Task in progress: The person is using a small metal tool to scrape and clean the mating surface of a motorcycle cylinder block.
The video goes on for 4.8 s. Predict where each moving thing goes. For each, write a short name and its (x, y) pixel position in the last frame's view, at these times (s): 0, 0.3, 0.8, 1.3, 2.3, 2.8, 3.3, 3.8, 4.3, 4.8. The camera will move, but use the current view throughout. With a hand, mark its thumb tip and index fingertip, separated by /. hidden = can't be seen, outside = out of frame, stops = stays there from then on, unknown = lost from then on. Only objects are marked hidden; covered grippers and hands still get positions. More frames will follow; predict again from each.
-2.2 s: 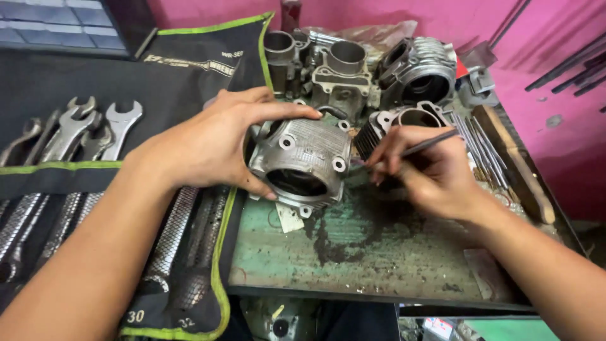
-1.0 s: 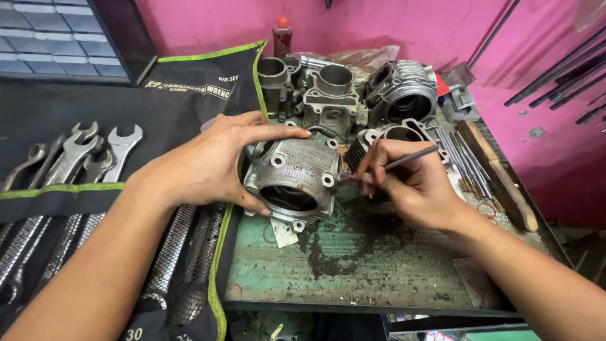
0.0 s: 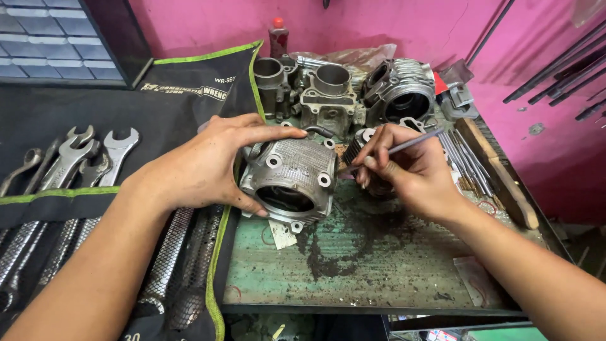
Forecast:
thin metal scraper tool: (390, 152) (382, 175) (387, 187) (383, 183) (378, 202) (372, 194) (394, 156) (375, 189) (373, 195) (371, 180)
right hand: (364, 158)/(383, 168) (385, 178)/(372, 189) (380, 192)/(369, 199) (368, 175)/(373, 188) (347, 199)/(376, 205) (363, 192)/(373, 198) (356, 163)/(393, 164) (375, 191)/(377, 199) (365, 196)/(375, 207) (370, 185)/(368, 189)

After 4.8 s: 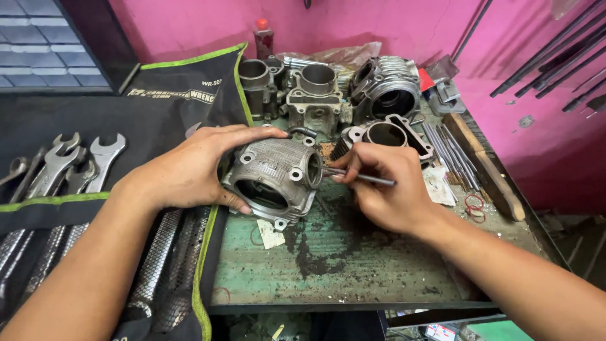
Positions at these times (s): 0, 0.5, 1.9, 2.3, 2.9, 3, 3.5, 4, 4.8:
silver finned cylinder head: (275, 177) (282, 179) (282, 182) (287, 174) (293, 172) (295, 171) (294, 174) stops
thin metal scraper tool: (356, 176) (367, 160) (365, 154) (404, 116) (331, 192) (331, 197) (330, 190) (334, 185) (339, 179)
left hand: (249, 221)/(285, 133) (261, 225)/(283, 124) (267, 226)/(282, 126) (277, 214)/(273, 118) (291, 216)/(275, 122) stops
right hand: (356, 181)/(353, 185) (335, 173)/(362, 168) (341, 161)/(348, 151) (390, 112)/(396, 113) (334, 201)/(322, 187) (333, 194)/(317, 198) (331, 191)/(322, 192) (336, 187)/(318, 195) (352, 180)/(335, 196)

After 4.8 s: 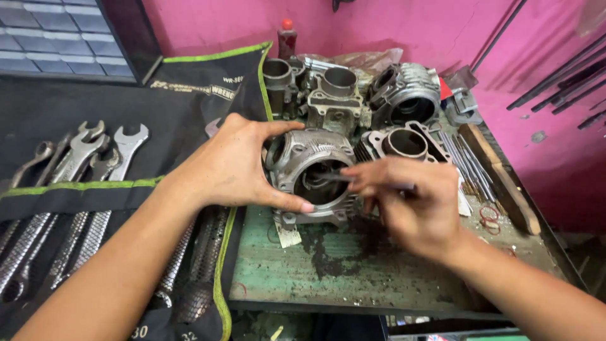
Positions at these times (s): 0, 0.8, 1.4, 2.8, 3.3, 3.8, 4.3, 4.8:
thin metal scraper tool: (365, 181) (355, 176) (362, 171) (377, 168) (377, 190) (376, 189) (375, 185) (381, 179)
left hand: (311, 216)/(301, 123) (312, 192)/(297, 123) (315, 201)/(301, 122) (314, 210)/(303, 125) (312, 212)/(301, 125) (314, 199)/(296, 124) (313, 201)/(293, 123) (314, 208)/(297, 124)
right hand: (377, 183)/(360, 197) (375, 179)/(352, 188) (371, 174)/(359, 182) (378, 161)/(368, 175) (399, 197)/(365, 198) (392, 195)/(362, 198) (392, 186)/(355, 192) (389, 170)/(362, 188)

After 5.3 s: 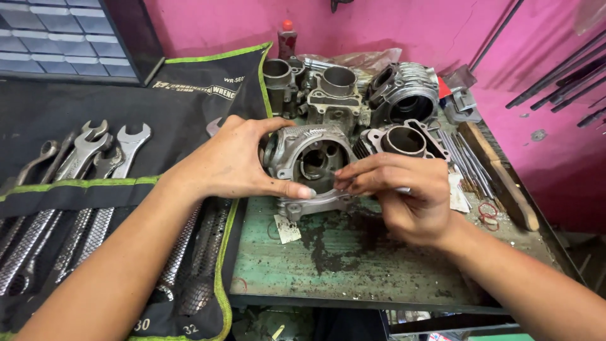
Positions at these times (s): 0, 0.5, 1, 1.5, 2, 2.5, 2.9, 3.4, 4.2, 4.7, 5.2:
thin metal scraper tool: (371, 185) (382, 174) (363, 197) (379, 165) (392, 172) (392, 170) (388, 182) (394, 176) (384, 171) (369, 182) (348, 179)
left hand: (310, 201)/(294, 122) (308, 207)/(297, 123) (312, 212)/(301, 125) (305, 220)/(306, 131) (308, 211)/(305, 130) (307, 197)/(294, 121) (309, 190)/(295, 123) (309, 188)/(296, 125) (301, 245)/(325, 108) (300, 218)/(322, 106) (298, 213)/(320, 107)
right hand: (379, 179)/(352, 193) (392, 163)/(366, 185) (373, 189)/(348, 202) (382, 165)/(370, 176) (384, 170)/(375, 185) (386, 163)/(375, 185) (389, 176)/(370, 195) (406, 169)/(379, 184) (408, 175)/(369, 179) (371, 179)/(361, 189) (350, 189)/(344, 191)

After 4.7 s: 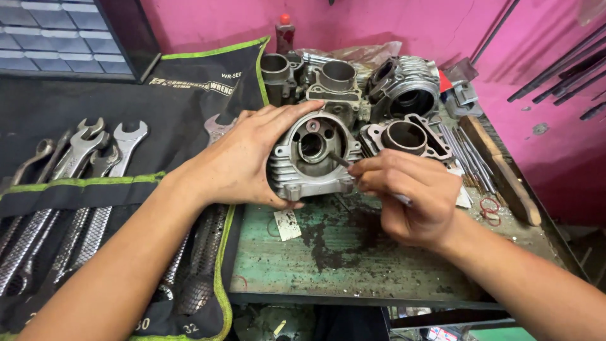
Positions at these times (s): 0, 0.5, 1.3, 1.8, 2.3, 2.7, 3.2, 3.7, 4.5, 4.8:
thin metal scraper tool: (369, 177) (348, 174) (351, 172) (353, 145) (362, 129) (365, 128) (343, 170) (354, 146) (329, 158) (341, 146)
right hand: (372, 174)/(362, 185) (350, 184)/(344, 186) (360, 175)/(348, 186) (360, 139)/(348, 158) (370, 128)/(359, 128) (369, 121)/(359, 125) (359, 177)/(341, 181) (351, 146)/(341, 152) (348, 157)/(321, 164) (336, 145)/(328, 153)

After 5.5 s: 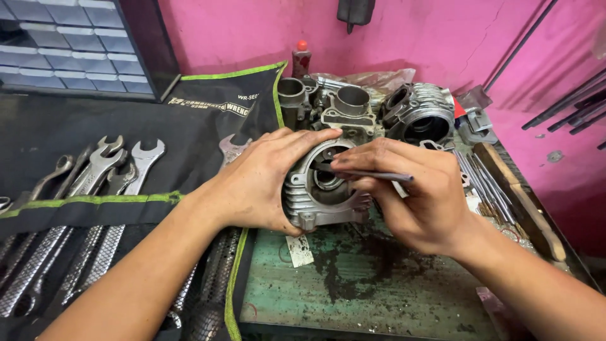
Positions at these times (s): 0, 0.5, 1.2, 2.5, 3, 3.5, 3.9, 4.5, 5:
silver finned cylinder head: (325, 183) (325, 183) (326, 182) (327, 181) (330, 182) (328, 183) (332, 184) (329, 175) (326, 168)
thin metal scraper tool: (364, 173) (362, 177) (353, 188) (355, 162) (403, 184) (408, 183) (393, 180) (380, 164) (369, 167)
left hand: (304, 238)/(339, 130) (304, 237)/(339, 130) (304, 234)/(340, 131) (301, 238)/(338, 130) (304, 234)/(337, 132) (302, 235)/(336, 131) (312, 241)/(337, 131) (322, 232)/(330, 133) (322, 223)/(325, 126)
right hand: (355, 174)/(336, 168) (348, 173)/(340, 166) (343, 199)/(352, 191) (379, 164)/(357, 159) (407, 177)/(386, 178) (421, 175)/(394, 172) (425, 184)/(397, 180) (388, 169)/(388, 161) (376, 173)/(372, 171)

